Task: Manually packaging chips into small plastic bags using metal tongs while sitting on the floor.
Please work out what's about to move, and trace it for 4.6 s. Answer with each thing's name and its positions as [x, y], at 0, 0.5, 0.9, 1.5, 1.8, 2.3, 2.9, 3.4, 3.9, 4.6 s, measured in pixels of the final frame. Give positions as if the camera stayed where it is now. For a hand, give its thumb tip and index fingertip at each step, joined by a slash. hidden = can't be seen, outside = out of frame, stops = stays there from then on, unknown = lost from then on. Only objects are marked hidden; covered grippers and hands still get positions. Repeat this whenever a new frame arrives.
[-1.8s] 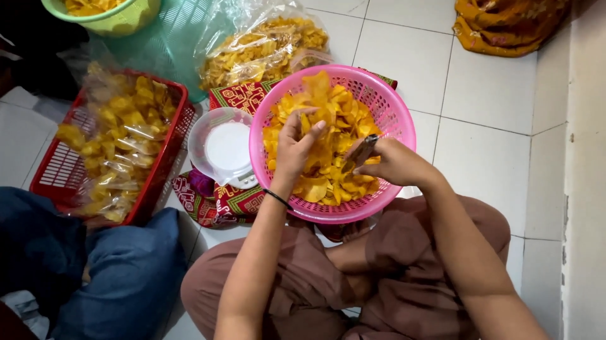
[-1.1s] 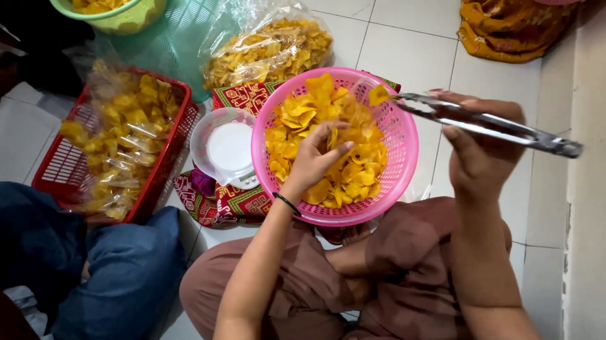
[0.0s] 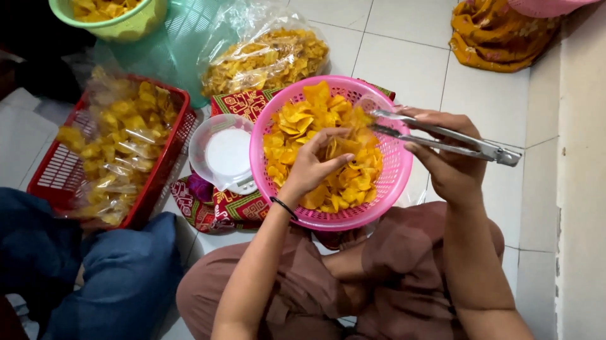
metal tongs: [443, 137] [456, 151] [438, 154] [451, 149] [451, 151] [470, 136] [482, 136] [514, 140] [445, 153] [479, 121]
small plastic bag of chips: [352, 129] [350, 134] [355, 141] [363, 152] [362, 159] [362, 157] [364, 162] [362, 159] [356, 152] [325, 123]
left hand: [352, 160]/[348, 132] [349, 160]/[346, 136] [353, 163]/[348, 137] [359, 173]/[356, 151] [358, 173]/[357, 149] [361, 180]/[357, 158] [362, 180]/[356, 161] [362, 178]/[355, 159] [358, 173]/[350, 155] [344, 148]/[338, 126]
right hand: [400, 146]/[420, 121] [410, 141]/[433, 126] [393, 154]/[406, 135] [404, 159]/[417, 138] [404, 165]/[411, 146] [424, 153]/[441, 128] [437, 162]/[453, 135] [450, 150]/[486, 127] [396, 165]/[415, 142] [432, 134]/[467, 96]

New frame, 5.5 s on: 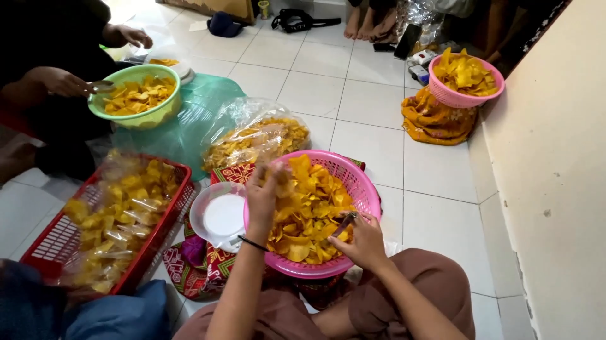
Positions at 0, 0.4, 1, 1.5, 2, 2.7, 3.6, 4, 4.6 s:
small plastic bag of chips: [282, 181] [225, 173] [125, 166] [127, 185] [199, 196] [226, 208] stops
left hand: [281, 166]/[282, 172] [217, 149]/[216, 150] [113, 152]/[119, 152] [115, 168]/[119, 167] [188, 168]/[187, 174] [204, 230]/[201, 229] [238, 261]/[243, 243] [245, 269]/[240, 250] [258, 267]/[244, 249]

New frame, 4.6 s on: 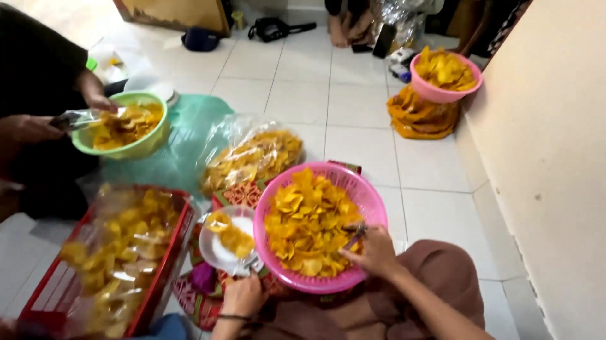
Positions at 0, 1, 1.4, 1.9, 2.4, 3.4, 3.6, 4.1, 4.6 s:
metal tongs: [353, 237] [348, 236] [348, 244] [352, 245] [350, 247] [357, 248] [354, 246] [391, 245] [370, 267]
small plastic bag of chips: [230, 234] [230, 234] [230, 234] [225, 235] [185, 204] [147, 223] [150, 228] stops
left hand: [265, 285]/[247, 270] [265, 289]/[243, 267] [270, 295]/[241, 273] [195, 214]/[164, 216] [150, 191]/[155, 192] [155, 230]/[140, 228] [169, 231]/[149, 227] [335, 280]/[332, 271] [346, 275]/[340, 260]
right hand: [341, 248]/[347, 225] [331, 249]/[341, 230] [334, 256]/[343, 244] [338, 255]/[341, 229] [338, 259]/[341, 231] [342, 261]/[351, 258] [337, 257]/[342, 243] [375, 251]/[381, 240] [383, 278]/[365, 257]

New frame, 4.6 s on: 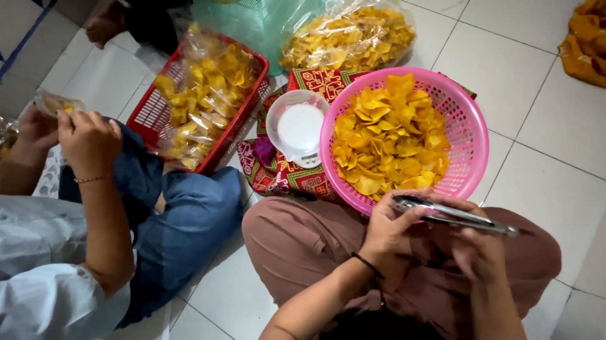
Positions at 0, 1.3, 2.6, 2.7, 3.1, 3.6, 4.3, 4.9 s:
metal tongs: [453, 215] [495, 147] hidden hidden [503, 145] [582, 161] [558, 154] outside
empty clear plastic bag: hidden hidden hidden hidden hidden [574, 119] [509, 151] [563, 162]
left hand: [421, 212]/[420, 194] [384, 197]/[384, 188] [387, 201]/[389, 197] [383, 201]/[387, 197] [381, 204]/[383, 200] [388, 207]/[389, 199] [383, 204]/[389, 199] [445, 206]/[440, 174]
right hand: [464, 233]/[451, 202] [480, 158]/[479, 162] [473, 150]/[477, 155] [475, 152]/[479, 157] [486, 155]/[487, 160] [545, 160]/[550, 149] [526, 157]/[528, 161] outside

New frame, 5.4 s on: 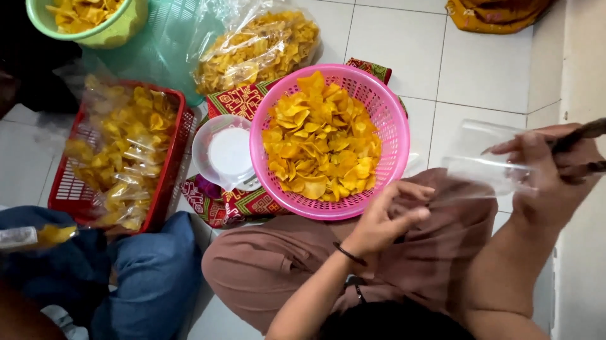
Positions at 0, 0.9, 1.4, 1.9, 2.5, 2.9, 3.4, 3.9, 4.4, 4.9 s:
metal tongs: [573, 153] [469, 89] [572, 147] [579, 168] [481, 179] [450, 199] [373, 218] [372, 228] [381, 224] [403, 201]
empty clear plastic bag: [483, 159] [438, 93] [505, 134] [499, 166] [413, 182] [408, 205] [368, 232] [365, 233] [366, 232] [364, 229]
left hand: [423, 216]/[420, 200] [390, 243]/[392, 246] [448, 184]/[451, 162] [463, 183]/[430, 143] [408, 179]/[405, 183] [399, 213]/[378, 214] [362, 241]/[350, 241] [354, 241]/[342, 239] [352, 242]/[345, 238] [342, 243]/[337, 238]
right hand: [530, 135]/[540, 141] [451, 104]/[456, 102] [541, 136]/[553, 137] [546, 155]/[550, 153] [448, 185]/[437, 161] [423, 205]/[416, 193] [380, 241]/[366, 213] [382, 241]/[369, 222] [386, 233]/[369, 210] [407, 217]/[388, 198]

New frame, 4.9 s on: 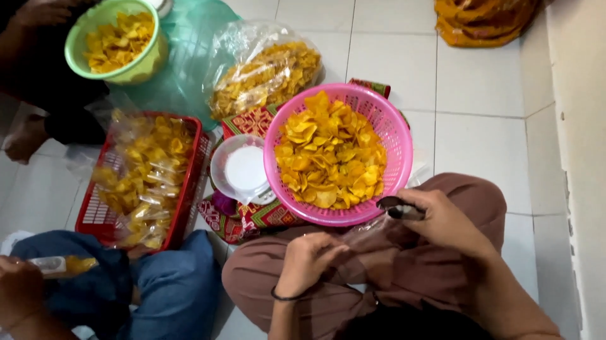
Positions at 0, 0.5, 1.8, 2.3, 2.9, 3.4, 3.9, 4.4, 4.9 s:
metal tongs: [400, 208] [435, 183] [358, 266] [356, 270] [353, 269] [377, 245] [364, 201] [349, 192] [352, 169]
empty clear plastic bag: [365, 236] [354, 217] [321, 198] [322, 206] [316, 207] [292, 233] [260, 232] [263, 234] [251, 237]
left hand: [344, 252]/[339, 247] [312, 233]/[311, 233] [327, 208]/[328, 189] [312, 215]/[323, 191] [313, 222]/[327, 194] [262, 222]/[258, 208] [238, 231]/[238, 217] [240, 231]/[240, 216] [231, 237]/[231, 222]
right hand: [404, 222]/[385, 205] [410, 201]/[414, 192] [351, 250]/[343, 229] [352, 266]/[340, 238] [352, 261]/[338, 237] [359, 255]/[346, 225] [368, 228]/[372, 186] [365, 201]/[357, 186] [361, 182]/[362, 163]

